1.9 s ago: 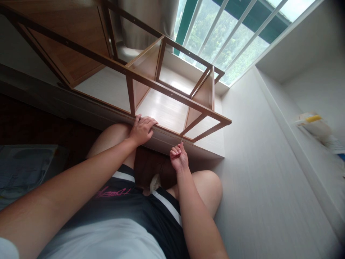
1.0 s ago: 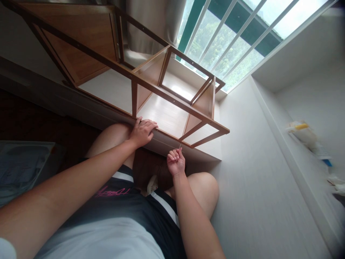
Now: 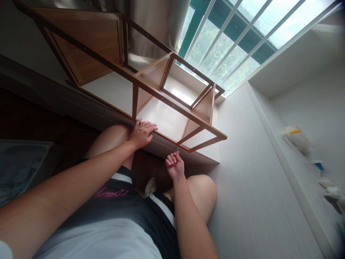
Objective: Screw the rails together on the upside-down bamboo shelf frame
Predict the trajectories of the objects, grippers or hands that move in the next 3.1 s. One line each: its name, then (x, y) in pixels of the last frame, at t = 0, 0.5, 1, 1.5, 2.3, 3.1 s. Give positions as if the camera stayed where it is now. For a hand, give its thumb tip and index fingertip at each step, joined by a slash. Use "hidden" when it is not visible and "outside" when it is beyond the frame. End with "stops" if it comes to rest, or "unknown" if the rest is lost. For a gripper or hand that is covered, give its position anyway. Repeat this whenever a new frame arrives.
right hand: (178, 151)/(175, 157) (177, 152)/(177, 160) (176, 152)/(177, 160) (174, 152)/(177, 160) (176, 151)/(175, 157) (172, 152)/(167, 155)

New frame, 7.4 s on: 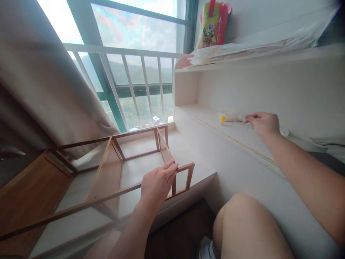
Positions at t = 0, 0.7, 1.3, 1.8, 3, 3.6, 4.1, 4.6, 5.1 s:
small metal hex key: hidden hidden (189, 176) (184, 176) (183, 183) (180, 194) (180, 191) (175, 205) (180, 199)
left hand: (175, 172)/(179, 166) (175, 172)/(179, 167) (174, 173)/(178, 168) (174, 174)/(178, 168) (172, 173)/(177, 166) (178, 194)/(178, 195) (178, 189)/(178, 193) (178, 196)/(177, 203) (171, 200)/(171, 195)

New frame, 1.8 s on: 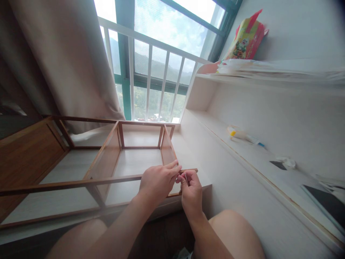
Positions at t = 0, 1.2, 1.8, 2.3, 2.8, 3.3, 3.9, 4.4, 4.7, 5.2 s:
small metal hex key: (187, 179) (183, 186) (178, 197) (179, 194) (168, 207) (172, 202) stops
left hand: (177, 175)/(182, 170) (177, 174)/(182, 168) (177, 197)/(176, 198) (177, 191)/(176, 195) (172, 198)/(169, 205) (163, 201)/(164, 195) stops
right hand: (181, 176)/(182, 179) (184, 187)/(185, 187) (180, 202)/(181, 201) (181, 200)/(180, 202) (169, 206)/(165, 218) (172, 203)/(171, 214) (171, 203)/(171, 213) (170, 203)/(170, 213) (170, 203)/(171, 213) (175, 202)/(173, 212)

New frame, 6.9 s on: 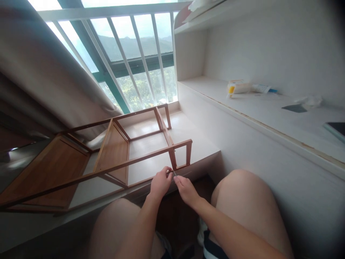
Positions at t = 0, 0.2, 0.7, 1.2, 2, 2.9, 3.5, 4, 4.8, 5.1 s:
small metal hex key: (175, 174) (178, 170) (179, 158) (177, 155) (176, 153) (177, 147) (176, 148) (178, 148) stops
left hand: (171, 173)/(172, 172) (172, 166)/(172, 163) (173, 156)/(173, 154) (170, 157)/(171, 154) (167, 150)/(157, 138) (170, 144)/(174, 134) (175, 148)/(174, 135) stops
right hand: (175, 177)/(177, 187) (178, 174)/(177, 182) (179, 166)/(186, 176) (178, 162)/(184, 173) (178, 157)/(185, 168) (179, 151)/(185, 162) (178, 150)/(183, 162) (180, 149)/(187, 161) (183, 144)/(182, 159) (186, 150)/(186, 157)

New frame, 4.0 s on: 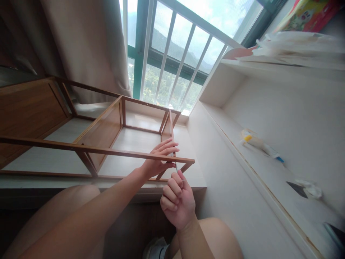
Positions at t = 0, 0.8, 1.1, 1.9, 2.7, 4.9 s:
right hand: (180, 172)/(181, 189) (187, 169)/(178, 186) (188, 179)/(182, 185) (175, 179)/(171, 188) (173, 181)/(174, 184) unknown

